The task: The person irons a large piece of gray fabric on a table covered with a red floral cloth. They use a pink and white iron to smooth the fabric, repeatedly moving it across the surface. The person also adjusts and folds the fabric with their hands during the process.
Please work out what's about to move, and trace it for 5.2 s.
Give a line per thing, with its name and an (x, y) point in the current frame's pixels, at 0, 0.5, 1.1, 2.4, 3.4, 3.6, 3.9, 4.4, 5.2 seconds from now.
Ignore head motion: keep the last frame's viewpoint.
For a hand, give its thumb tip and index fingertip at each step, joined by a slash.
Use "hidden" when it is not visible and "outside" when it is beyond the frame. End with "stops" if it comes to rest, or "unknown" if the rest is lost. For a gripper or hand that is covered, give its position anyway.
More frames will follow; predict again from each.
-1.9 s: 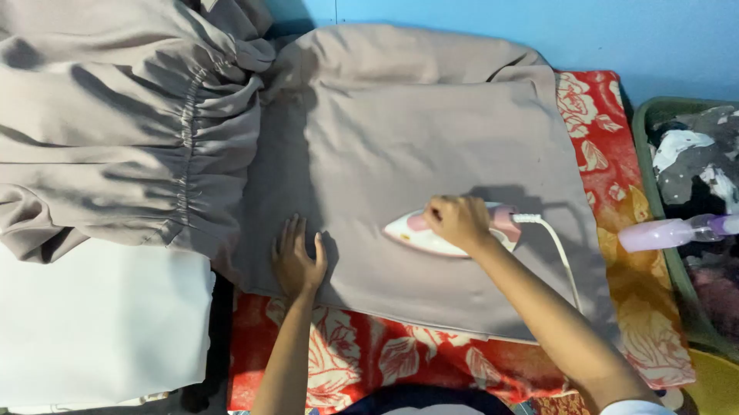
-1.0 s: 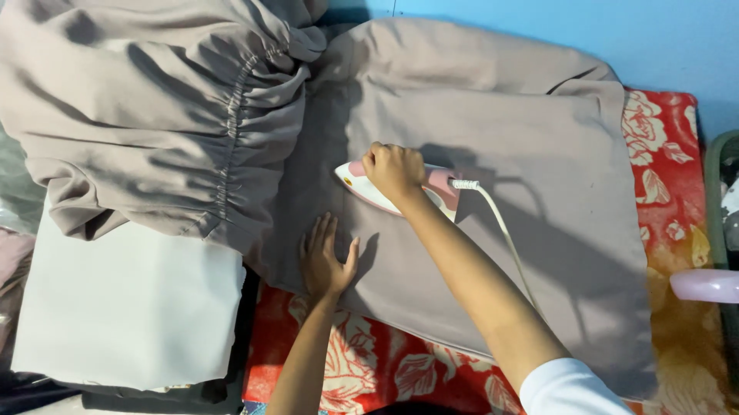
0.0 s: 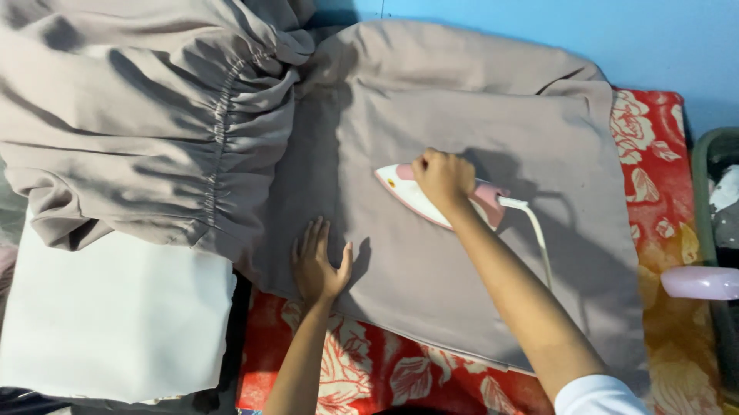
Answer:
pink and white iron: (439, 196) (407, 181) (458, 188) (565, 276) (675, 356) (686, 358) (714, 374) stops
large gray fabric garment: (356, 179) (356, 179) (356, 179) (356, 179) (356, 179) (356, 179) (356, 179) (366, 202) (355, 224)
left hand: (350, 244)/(329, 224) (349, 245)/(328, 225) (352, 244)/(329, 223) (352, 245)/(332, 228) (364, 306)/(350, 254) (355, 318)/(340, 269) (330, 295)/(342, 267) (276, 311)/(304, 287) (276, 380)/(300, 351)
right hand: (423, 158)/(427, 167) (389, 145)/(395, 153) (451, 150)/(454, 158) (549, 248)/(556, 257) (711, 313)/(704, 321) (718, 312)/(727, 323) (576, 375)/(585, 341) outside/(618, 413) outside

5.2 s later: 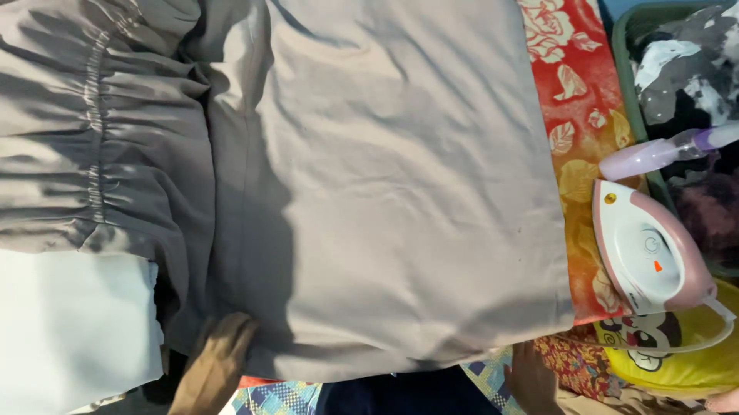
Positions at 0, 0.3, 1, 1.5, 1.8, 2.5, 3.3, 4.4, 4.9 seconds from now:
pink and white iron: (649, 249) (649, 249) (649, 249) (588, 255) (509, 265) (538, 244) (526, 236) (476, 201) (480, 202)
left hand: (236, 358)/(255, 325) (279, 386)/(285, 377) (272, 219)/(239, 191) (273, 214)/(240, 188) (298, 214)/(259, 198) (393, 238)/(364, 203) (390, 236)/(361, 201) stops
right hand: (503, 368)/(521, 346) (471, 366)/(489, 373) (539, 211)/(573, 177) (596, 260)/(617, 253) (517, 257)/(529, 238) (540, 234)/(549, 212) (523, 223)/(538, 210) (469, 191)/(479, 182) (479, 199)/(484, 188)

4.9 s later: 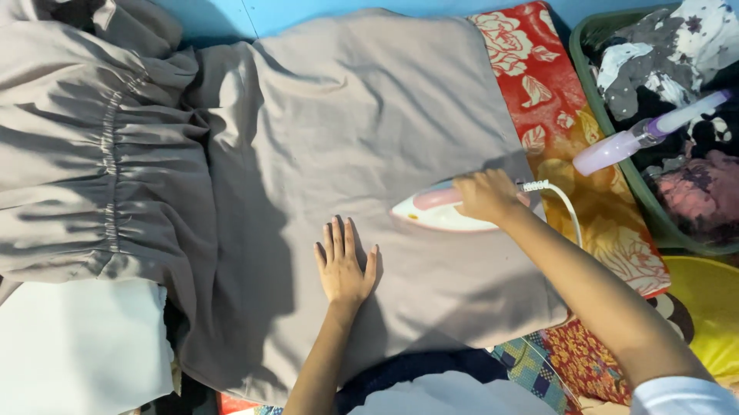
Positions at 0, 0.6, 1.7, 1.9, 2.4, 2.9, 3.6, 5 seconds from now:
pink and white iron: (458, 205) (460, 209) (549, 251) (536, 275) (525, 269) (493, 252) (374, 218) (294, 194)
left hand: (375, 250)/(347, 222) (374, 250)/(346, 221) (381, 249)/(353, 219) (380, 249)/(353, 220) (380, 250)/(352, 221) (375, 252)/(346, 222) (302, 262)/(256, 254) (299, 258)/(255, 252)
right hand: (457, 203)/(462, 192) (452, 201)/(464, 193) (547, 244)/(560, 224) (544, 287)/(537, 265) (531, 269)/(536, 249) (493, 253)/(491, 237) (376, 209)/(374, 197) (286, 180)/(291, 173)

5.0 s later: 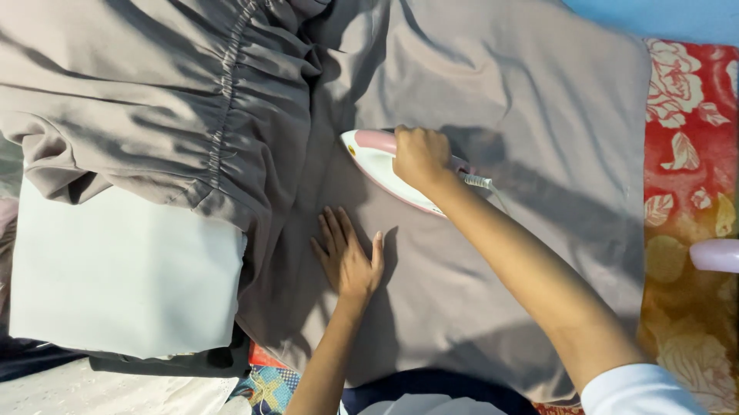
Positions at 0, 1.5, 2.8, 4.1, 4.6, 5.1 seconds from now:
pink and white iron: (404, 169) (438, 171) (567, 229) (454, 215) (410, 187) (410, 174)
left hand: (383, 235)/(341, 211) (401, 215)/(373, 180) (400, 215)/(375, 179) (388, 215)/(342, 185) (382, 214)/(337, 187) (387, 212)/(354, 181)
right hand: (397, 150)/(404, 144) (436, 150)/(445, 145) (568, 215)/(579, 199) (455, 216)/(452, 199) (403, 184)/(403, 171) (403, 162)/(410, 155)

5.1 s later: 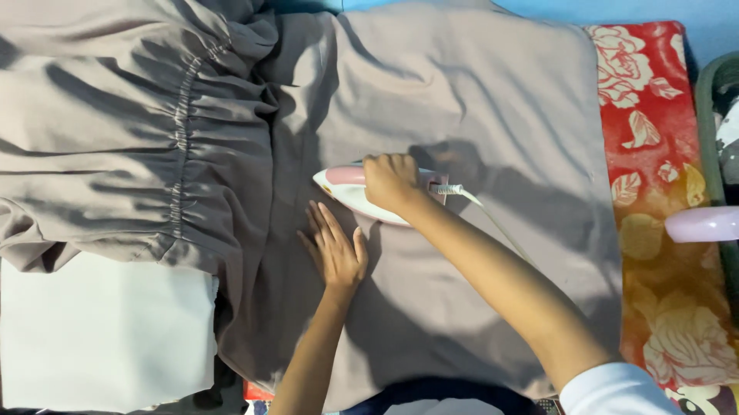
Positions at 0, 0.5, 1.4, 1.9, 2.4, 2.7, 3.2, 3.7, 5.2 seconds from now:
pink and white iron: (378, 190) (497, 211) (595, 249) (577, 251) (574, 269) (560, 296) (553, 269) (521, 229) (355, 209)
left hand: (360, 230)/(323, 206) (386, 232)/(361, 199) (385, 228)/(362, 197) (386, 229)/(363, 198) (385, 229)/(363, 198) (383, 228)/(362, 197) (384, 229)/(363, 197) (385, 228)/(363, 198) (320, 251)/(280, 234)
right hand: (368, 180)/(375, 172) (495, 188)/(511, 172) (593, 238)/(599, 219) (572, 245)/(577, 229) (567, 253)/(579, 246) (557, 291)/(561, 271) (552, 265)/(554, 248) (512, 209)/(526, 193) (326, 205)/(350, 196)

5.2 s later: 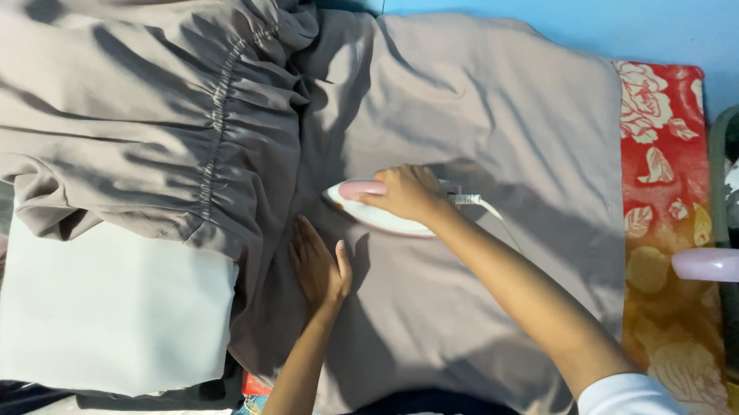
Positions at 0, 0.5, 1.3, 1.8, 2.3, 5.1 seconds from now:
pink and white iron: (390, 205) (497, 219) (686, 339) outside stops
large gray fabric garment: (358, 207) (358, 207) (358, 207) (358, 207) (327, 198) (565, 248)
left hand: (342, 243)/(304, 221) (343, 243)/(308, 222) (338, 240)/(305, 222) (342, 253)/(312, 233) (355, 276)/(339, 257) (298, 333)/(324, 291)
right hand: (357, 197)/(380, 192) (454, 181)/(480, 179) (647, 257)/(657, 273) (589, 289)/(611, 268) (474, 307)/(475, 306) unknown

